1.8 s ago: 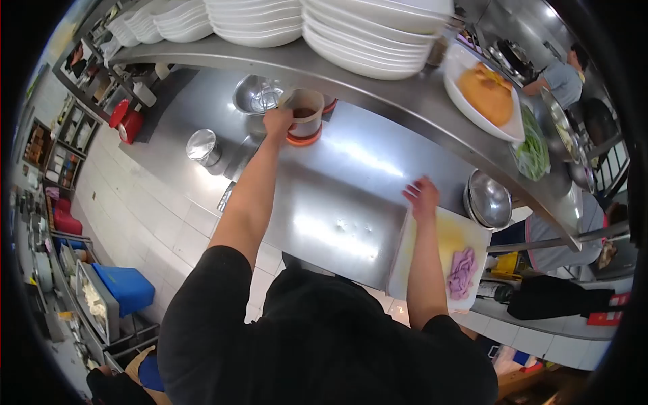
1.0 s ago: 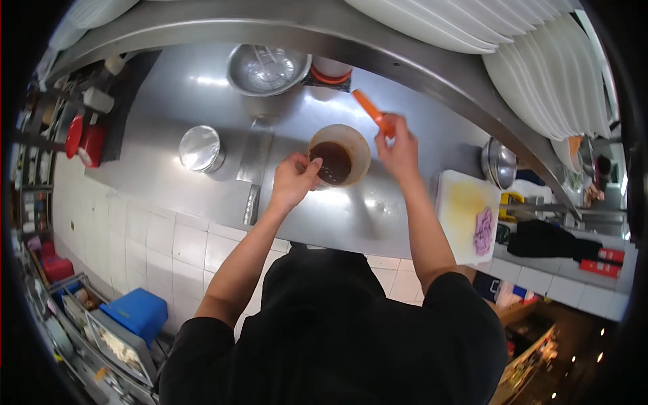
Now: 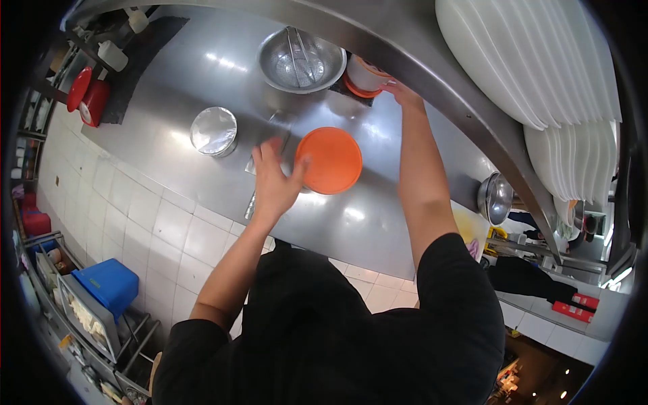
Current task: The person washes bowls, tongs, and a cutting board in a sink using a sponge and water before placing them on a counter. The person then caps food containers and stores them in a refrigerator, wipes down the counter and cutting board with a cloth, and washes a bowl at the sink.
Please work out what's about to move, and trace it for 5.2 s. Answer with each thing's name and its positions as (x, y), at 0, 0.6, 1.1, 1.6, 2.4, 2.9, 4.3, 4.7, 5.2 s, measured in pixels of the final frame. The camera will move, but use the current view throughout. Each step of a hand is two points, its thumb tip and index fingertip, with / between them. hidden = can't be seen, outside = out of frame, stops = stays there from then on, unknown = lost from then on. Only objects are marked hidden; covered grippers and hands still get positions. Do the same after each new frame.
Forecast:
clear plastic jug of brown sauce: (328, 166) (328, 166) (328, 166) (328, 166) (333, 188) (383, 328) (448, 373) (453, 368) (442, 377)
round orange lid: (328, 160) (328, 160) (328, 160) (328, 160) (342, 177) (394, 340) (450, 380) (454, 375) (444, 384)
clear plastic jug of red sauce: (367, 74) (402, 196) (409, 211) (386, 209) (392, 219) (400, 227) stops
round orange lid: (360, 90) (403, 138) (444, 195) (395, 189) (409, 210) (414, 223) stops
left hand: (303, 158)/(285, 152) (365, 96)/(361, 92) (454, 202)/(453, 201) (401, 199)/(392, 194) (328, 187)/(324, 191) (381, 353)/(379, 352) (456, 375)/(458, 374) (460, 370)/(462, 369) (449, 380)/(450, 379)
right hand: (397, 68)/(394, 68) (427, 219)/(417, 222) (484, 214)/(480, 198) (429, 192)/(427, 188) (431, 218)/(429, 215) (403, 291)/(395, 293) outside outside outside

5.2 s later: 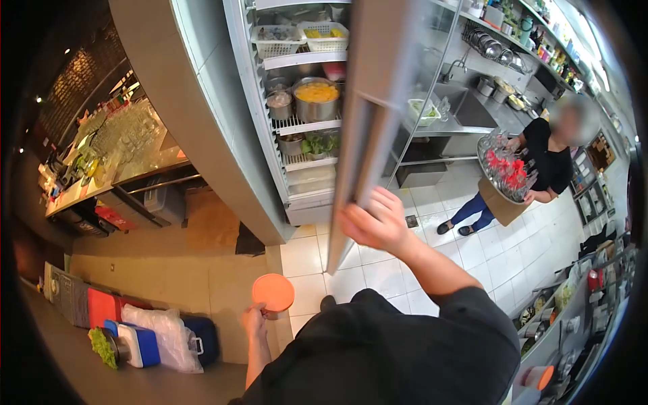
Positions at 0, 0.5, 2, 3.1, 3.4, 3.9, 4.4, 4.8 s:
clear plastic jug of brown sauce: (274, 301) (305, 259) (310, 186) (329, 173) (333, 173) (349, 164) stops
round orange lid: (272, 293) (306, 252) (316, 176) (334, 163) (339, 163) (356, 154) stops
glass refrigerator door: (383, 122) (489, 158) (453, 122) stops
small steel pot of chopped greens: (338, 143) (338, 143) (338, 143) (340, 138) (344, 137) (352, 134) stops
left hand: (262, 301)/(260, 303) (289, 262)/(287, 264) (297, 188)/(295, 190) (315, 175)/(312, 176) (320, 174)/(317, 175) (335, 165)/(332, 167) stops
right hand: (345, 211)/(346, 207) (445, 260)/(494, 250) (365, 147)/(370, 149) (348, 131)/(347, 127) (349, 131)/(349, 128) (366, 132)/(370, 130) (368, 122)/(371, 121) (351, 123)/(356, 118)

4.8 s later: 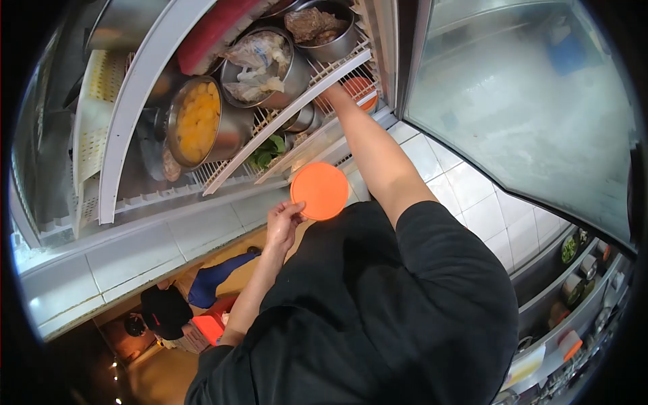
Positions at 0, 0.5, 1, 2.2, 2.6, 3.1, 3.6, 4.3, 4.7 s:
clear plastic jug of brown sauce: (320, 193) (325, 190) (353, 106) hidden (333, 91) stops
round orange lid: (320, 190) (326, 187) (338, 96) (327, 88) stops
clear plastic jug of red sauce: hidden hidden hidden (563, 344) (567, 335) (574, 338) (558, 272) (347, 140) (346, 137)
round orange lid: (572, 349) (572, 349) (572, 349) (572, 349) (573, 346) (584, 338) (561, 277) (341, 135) (341, 131)
left hand: (300, 203)/(296, 203) (304, 199)/(301, 199) (316, 110)/(318, 114) (418, 269)/(409, 267) (528, 278)/(524, 269) (436, 288)/(428, 286) (512, 277)/(509, 270) (331, 140)/(333, 139) (335, 127)/(335, 124)
right hand: (299, 77)/(303, 60) (281, 86)/(282, 68) (475, 202)/(475, 207) (553, 357)/(553, 351) (564, 350)/(566, 349) (581, 347)/(580, 345) (568, 286)/(567, 285) (363, 131)/(362, 130) (419, 190)/(418, 192)

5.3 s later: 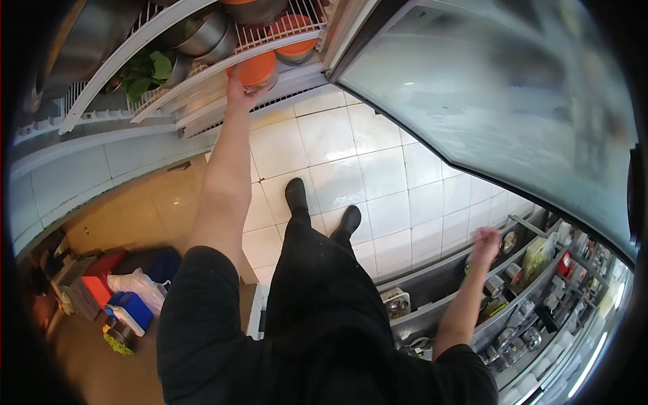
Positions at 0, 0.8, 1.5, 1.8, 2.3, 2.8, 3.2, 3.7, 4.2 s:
glass refrigerator door: (496, 101) (495, 101) (479, 94) stops
left hand: (239, 62)/(245, 65) (250, 61)/(248, 61) (245, 86)/(244, 87) (243, 91)/(244, 89) (237, 86)/(238, 86) (267, 83)/(248, 82) (266, 87)/(248, 91) (266, 89)/(247, 92) (266, 85)/(246, 85)
right hand: (499, 233)/(491, 231) (570, 219)/(565, 204) (289, 106)/(295, 104) (270, 70)/(276, 70) (287, 61)/(290, 48) (273, 52)/(264, 45) (275, 54)/(272, 44) (288, 56)/(282, 50) (281, 60)/(279, 51)

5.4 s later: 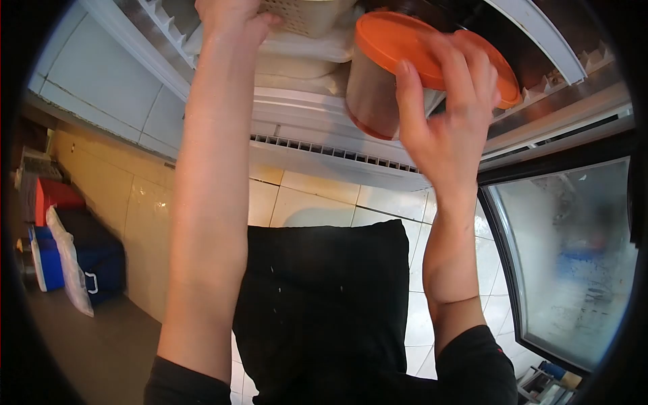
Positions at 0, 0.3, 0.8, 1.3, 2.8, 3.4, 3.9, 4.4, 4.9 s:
clear plastic jug of red sauce: (379, 96) (389, 97) (389, 97) (389, 97) (347, 34) (272, 24) hidden hidden hidden
round orange lid: (403, 49) (399, 48) (399, 48) (399, 48) outside hidden hidden hidden hidden
white plastic basket of noodles: (304, 15) (308, 9) outside outside hidden hidden hidden hidden hidden
left hand: outside outside outside outside (364, 19)/outside (310, 21)/outside outside/(325, 367) outside outside
right hand: (411, 69)/(426, 41) (388, 25)/(402, 2) outside outside (322, 16)/outside (528, 404)/(520, 393) unknown

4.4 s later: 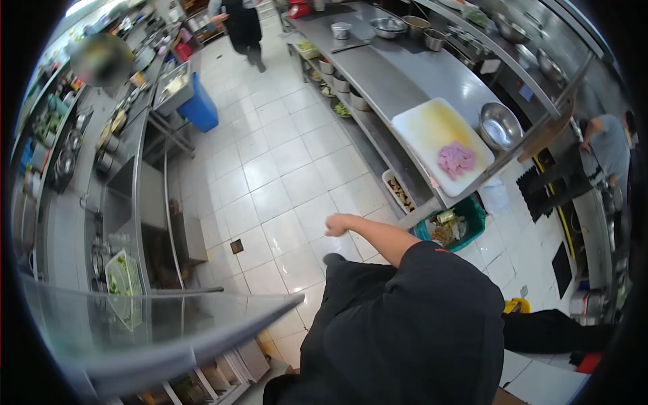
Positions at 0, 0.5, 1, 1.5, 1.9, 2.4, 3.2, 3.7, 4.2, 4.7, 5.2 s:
purple cloth: (456, 160) (455, 154) (436, 78) (397, 50) (340, 81) (481, 189) (483, 182) (435, 137) (394, 72) hidden hidden
steel cleaver: (351, 47) (351, 47) (351, 47) (359, 38) (390, 44) (446, 130) (446, 130) (446, 130) (446, 130) (446, 130) hidden
white stained cutting board: (442, 145) (442, 145) (442, 145) (442, 145) (442, 145) (449, 142) (446, 140) (441, 122) (441, 122) (441, 122) hidden
left hand: (319, 320)/(315, 322) (313, 271)/(311, 278) (322, 71)/(319, 72) (342, 46)/(340, 42) (362, 49)/(364, 45) (416, 135)/(422, 117) (396, 134)/(421, 116) (370, 125)/(377, 117) (221, 170)/(211, 174) (265, 111)/(262, 115) (259, 157)/(252, 166)
right hand: (325, 235)/(331, 230) (452, 143)/(464, 143) (440, 73)/(445, 74) (394, 53)/(398, 49) (343, 80)/(340, 76) (476, 177)/(484, 179) (481, 179)/(488, 175) (445, 126)/(448, 129) (380, 73)/(387, 70) (348, 24)/(350, 15) (335, 30)/(332, 21)

